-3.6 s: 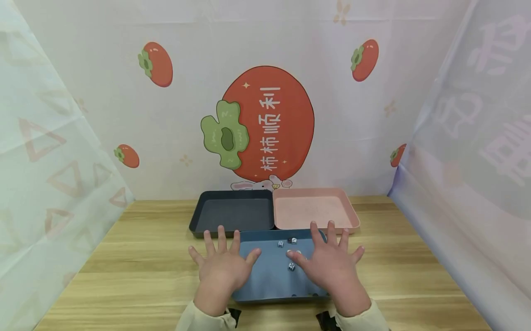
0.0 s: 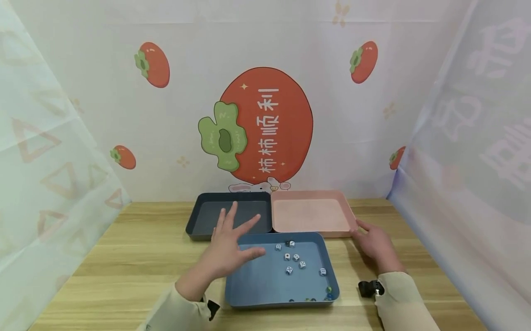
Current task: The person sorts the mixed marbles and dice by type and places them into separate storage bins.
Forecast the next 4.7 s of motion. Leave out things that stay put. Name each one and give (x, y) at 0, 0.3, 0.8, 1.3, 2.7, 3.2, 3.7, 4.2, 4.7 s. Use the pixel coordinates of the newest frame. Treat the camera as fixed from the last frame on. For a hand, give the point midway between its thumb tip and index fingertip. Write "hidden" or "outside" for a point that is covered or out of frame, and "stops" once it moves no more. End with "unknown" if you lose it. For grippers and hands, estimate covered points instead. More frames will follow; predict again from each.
small white die: (287, 256) (287, 256) (287, 256) (287, 256) (287, 258) (285, 258) (286, 256) (285, 248) (266, 232)
left hand: (262, 233) (269, 238) (283, 247) (291, 256) (288, 260) (287, 260) (287, 260) (286, 253) (267, 235)

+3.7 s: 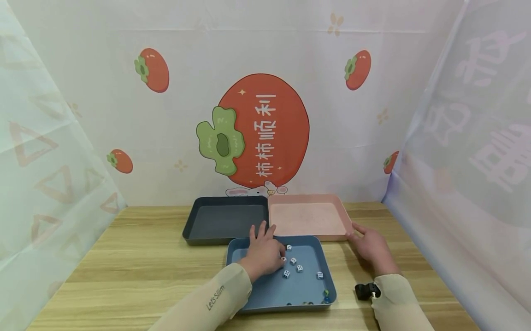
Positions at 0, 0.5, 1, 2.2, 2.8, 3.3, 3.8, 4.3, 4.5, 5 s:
small white die: (284, 259) (282, 252) (264, 236) (228, 216) (223, 216) (223, 218) (229, 221) stops
left hand: (285, 263) (283, 256) (265, 238) (228, 219) (221, 219) (221, 219) (227, 206) (262, 219) (273, 230) (277, 250)

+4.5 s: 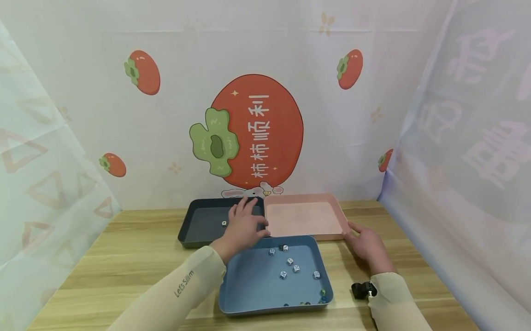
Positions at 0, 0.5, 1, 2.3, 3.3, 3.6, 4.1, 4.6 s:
small white die: (271, 251) (271, 251) (271, 251) hidden (274, 249) (269, 241) (252, 225) (225, 210)
left hand: (268, 231) (273, 251) (273, 251) (272, 256) (274, 253) (270, 244) (253, 227) (224, 212)

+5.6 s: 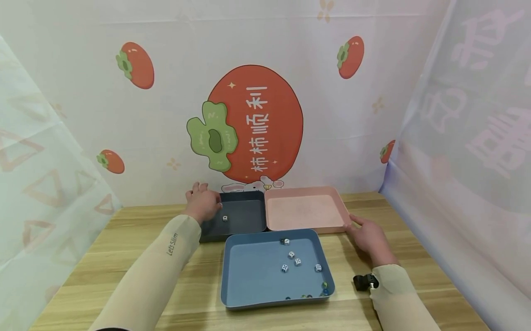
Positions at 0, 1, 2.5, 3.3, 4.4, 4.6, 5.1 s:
small white die: (220, 205) hidden hidden (206, 225) stops
left hand: (218, 206) (219, 207) (257, 210) (285, 250) (285, 261) (286, 268) (284, 264)

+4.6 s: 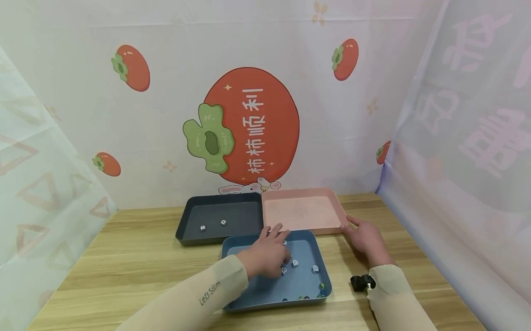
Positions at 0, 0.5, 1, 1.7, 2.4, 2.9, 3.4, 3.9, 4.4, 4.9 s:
small white die: (283, 270) (280, 264) (277, 263) (278, 258) (273, 241) (248, 218) (225, 210) (208, 211) (203, 215) (208, 220)
left hand: (283, 270) (281, 265) (279, 260) (279, 264) (273, 245) (248, 222) (224, 213) (207, 213) (201, 216) (202, 206)

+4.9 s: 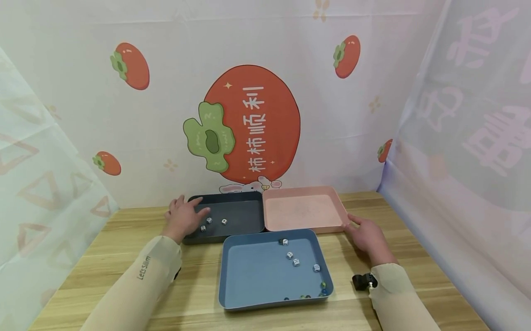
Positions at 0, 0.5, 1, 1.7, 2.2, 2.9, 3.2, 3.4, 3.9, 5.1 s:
small white die: (290, 255) (290, 255) (290, 255) (290, 255) (286, 255) (285, 255) (285, 255) (285, 255) (290, 251) (259, 223)
left hand: (203, 205) (237, 209) (287, 245) (291, 258) (288, 258) (287, 259) (288, 260) (288, 260) (291, 255) (260, 227)

